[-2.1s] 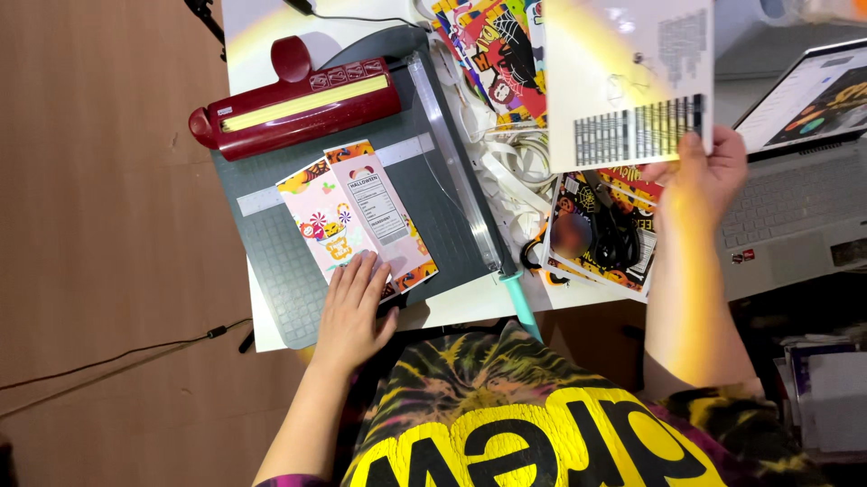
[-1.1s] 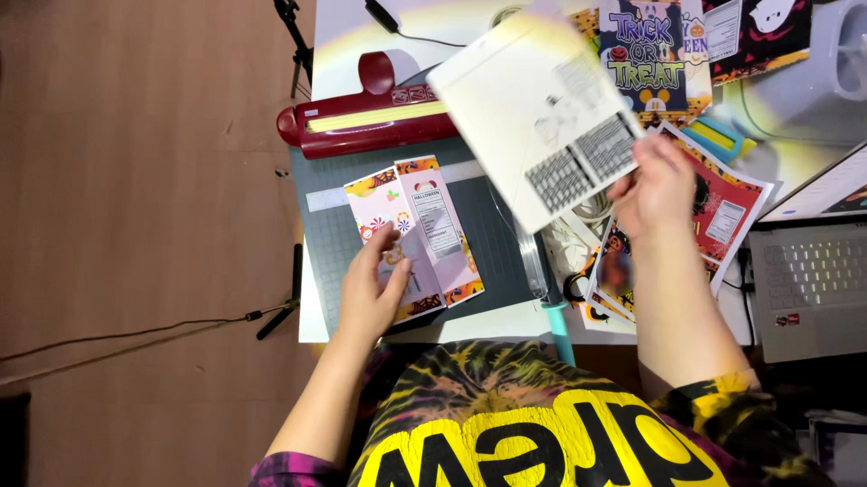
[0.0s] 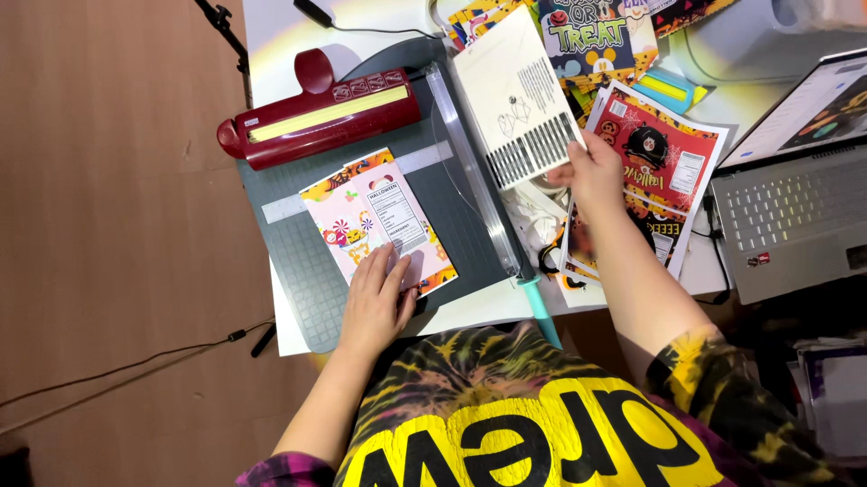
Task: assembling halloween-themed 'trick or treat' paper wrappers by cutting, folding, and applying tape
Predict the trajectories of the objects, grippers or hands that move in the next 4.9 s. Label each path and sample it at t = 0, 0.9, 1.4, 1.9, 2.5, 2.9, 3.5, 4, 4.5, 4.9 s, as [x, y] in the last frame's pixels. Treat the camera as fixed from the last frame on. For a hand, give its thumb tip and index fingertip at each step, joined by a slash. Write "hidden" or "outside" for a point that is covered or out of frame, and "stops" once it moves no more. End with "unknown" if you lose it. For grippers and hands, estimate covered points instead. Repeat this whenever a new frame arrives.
pink Halloween paper wrapper with white back: [379, 227] [379, 233] [379, 234] [401, 220] [393, 221] [393, 221] [403, 217] [386, 213] [362, 230] [381, 223]
white tape roll: hidden [556, 185] [589, 175] [581, 198] [493, 266] [484, 250] [497, 232] [487, 225] [474, 228] [454, 272]
left hand: [414, 289]/[407, 257] [401, 290]/[392, 259] [414, 292]/[408, 263] [471, 272]/[468, 230] [466, 266]/[464, 243] [406, 274]/[409, 254] [397, 307]/[412, 286] [401, 294]/[397, 276] [346, 345]/[351, 316] [375, 328]/[371, 292]
right hand: [577, 143]/[573, 133] [568, 202]/[566, 198] [628, 179]/[619, 178] [618, 188]/[600, 191] [467, 309]/[474, 283] [450, 280]/[447, 269] [455, 251]/[468, 240] [448, 240]/[460, 228] [423, 256]/[441, 236] [399, 299]/[418, 277]

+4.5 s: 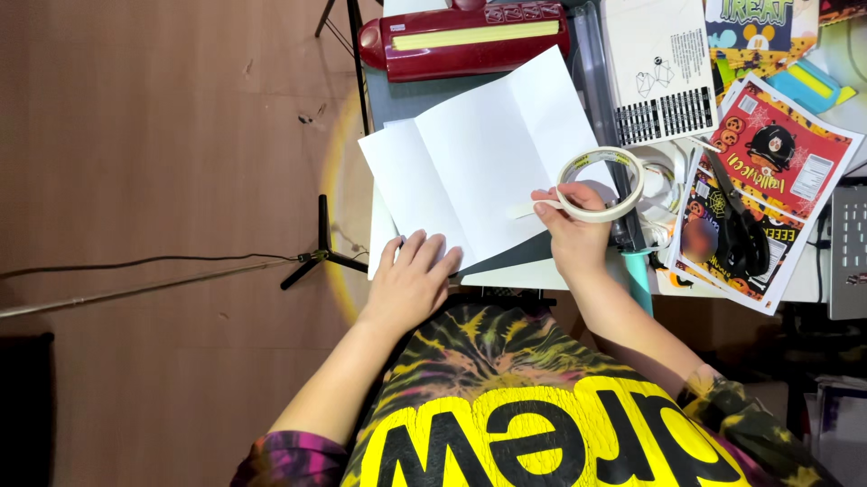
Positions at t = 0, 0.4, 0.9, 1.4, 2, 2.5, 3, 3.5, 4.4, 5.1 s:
pink Halloween paper wrapper with white back: [481, 165] [498, 162] [501, 159] stops
white tape roll: [600, 184] [568, 226] [563, 237] [560, 238] [591, 221] [620, 194] [615, 212] [615, 215] [608, 216] [602, 214]
left hand: [445, 278]/[456, 250] [474, 268]/[478, 230] [469, 252]/[479, 226] [480, 250]/[478, 229] [480, 253]/[477, 230] [482, 254]/[478, 231] [483, 253]/[478, 230] [483, 253]/[478, 231] [482, 254]/[478, 231] [517, 267]/[518, 227]
right hand: [535, 205]/[559, 187] [501, 244]/[526, 225] [504, 244]/[523, 234] [501, 244]/[519, 235] [529, 233]/[541, 213] [565, 216]/[576, 204] [560, 216]/[576, 201] [561, 214]/[575, 201] stops

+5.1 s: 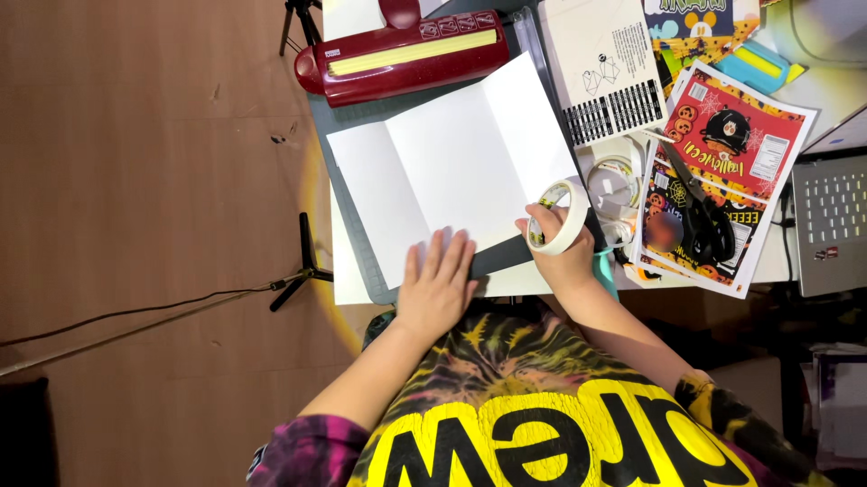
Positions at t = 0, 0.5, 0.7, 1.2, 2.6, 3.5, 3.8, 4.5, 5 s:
pink Halloween paper wrapper with white back: [457, 169] [421, 176] stops
white tape roll: [558, 216] [528, 222] [536, 215] [543, 207] [465, 213] stops
orange and black scissors: hidden hidden hidden hidden hidden hidden hidden [626, 258] [542, 265]
left hand: [478, 278]/[474, 239] [464, 286]/[462, 246] [481, 269]/[478, 233] [495, 270]/[485, 228] [432, 296]/[418, 260] [496, 280]/[493, 245] [494, 283]/[491, 250] [611, 279]/[604, 232] [554, 277]/[552, 253]
right hand: [520, 221]/[528, 210] [486, 235]/[493, 219] [491, 234]/[498, 213] [503, 226]/[506, 210] [598, 238]/[602, 234] [633, 252]/[638, 250] [630, 246]/[633, 247] [709, 296]/[690, 280] [543, 321]/[540, 304]

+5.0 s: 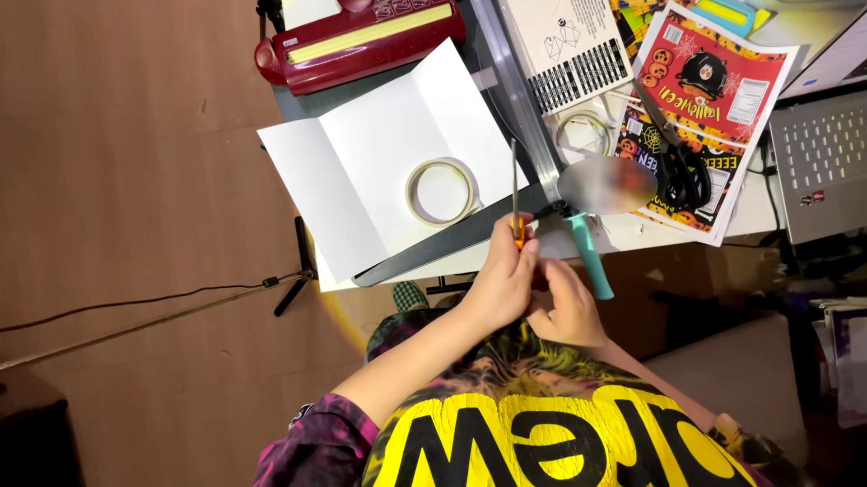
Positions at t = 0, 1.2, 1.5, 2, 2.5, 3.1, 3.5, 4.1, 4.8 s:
white tape roll: [440, 191] [440, 191] [438, 188] [433, 190] [433, 192] [434, 194] [434, 194] [432, 188] [451, 225]
orange and black scissors: [520, 233] [535, 281] [516, 283] [512, 269] [514, 274] [634, 208] [617, 177] stops
left hand: [531, 242]/[528, 220] [472, 238]/[466, 210] [451, 224]/[449, 213] [445, 224]/[443, 219] [443, 225]/[439, 222] [473, 256]/[472, 227] [473, 233]/[471, 205] [471, 223]/[471, 195] [434, 242]/[425, 199]
right hand: [528, 289]/[522, 272] [540, 315]/[526, 286] [541, 298]/[533, 312] [550, 274]/[492, 275] [539, 281]/[499, 281] [631, 237]/[651, 201] [617, 206]/[634, 178] [495, 197]/[485, 171] [501, 211]/[523, 167]

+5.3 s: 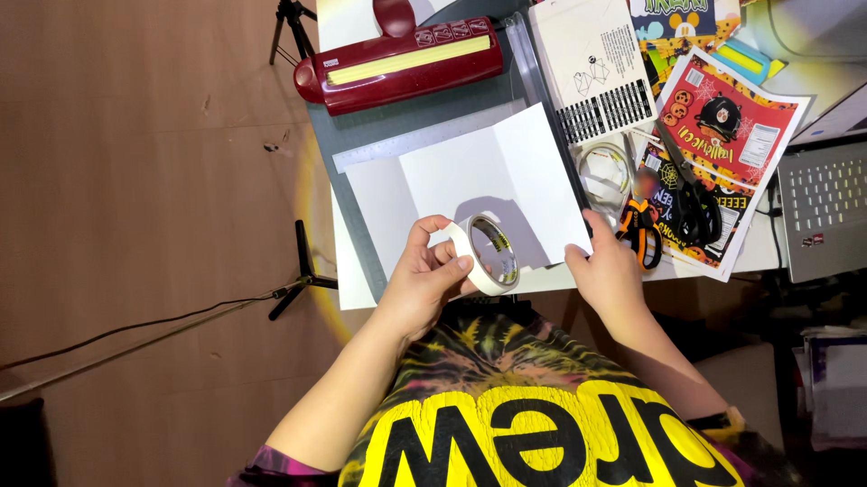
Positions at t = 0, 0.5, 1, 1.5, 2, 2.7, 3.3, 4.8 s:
pink Halloween paper wrapper with white back: [463, 214] [463, 210] [463, 210] [465, 201] [692, 231] [692, 256] [710, 255] [681, 200]
white tape roll: [484, 253] [577, 242] [746, 273] [801, 294] [806, 280] [821, 312] [841, 328] outside
left hand: [468, 260]/[451, 228] [534, 256]/[521, 232] [637, 274]/[630, 271] [535, 253]/[551, 216] [722, 350]/[740, 298] [595, 231]/[591, 182] [617, 225]/[630, 201] [560, 150]/[546, 127]
right hand: [570, 249]/[586, 214] [567, 273]/[568, 209] [684, 277]/[684, 260] [759, 284]/[754, 267] [725, 275]/[750, 256] [751, 312]/[767, 293] [775, 313]/[793, 306] [764, 276]/[784, 280]

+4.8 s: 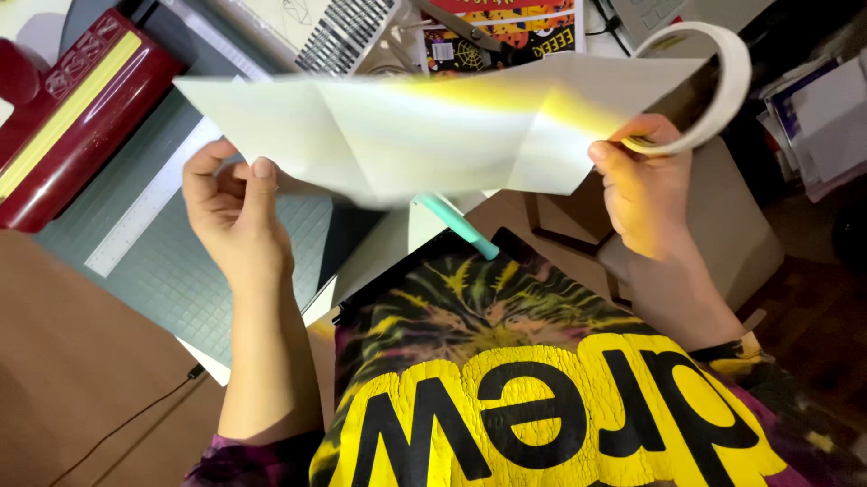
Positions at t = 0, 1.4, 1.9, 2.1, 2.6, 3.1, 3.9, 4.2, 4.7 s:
pink Halloween paper wrapper with white back: [436, 133] [231, 258] [226, 262] [232, 260] [214, 269] stops
white tape roll: [688, 88] [300, 226] [307, 184] [260, 181] [214, 188] [205, 185] [235, 146] [257, 129] [266, 118]
left hand: [264, 161]/[228, 147] [257, 294]/[226, 271] [234, 288]/[198, 270] [251, 287]/[207, 265] [208, 276]/[175, 258] [204, 276]/[170, 257] [203, 274]/[167, 246] stops
right hand: [593, 147]/[616, 139] [298, 261]/[297, 244] [287, 224]/[286, 203] [240, 227]/[234, 210] [196, 229]/[187, 218] [194, 230]/[180, 218] [213, 184]/[212, 175] [247, 170]/[239, 158] [263, 156]/[253, 149]

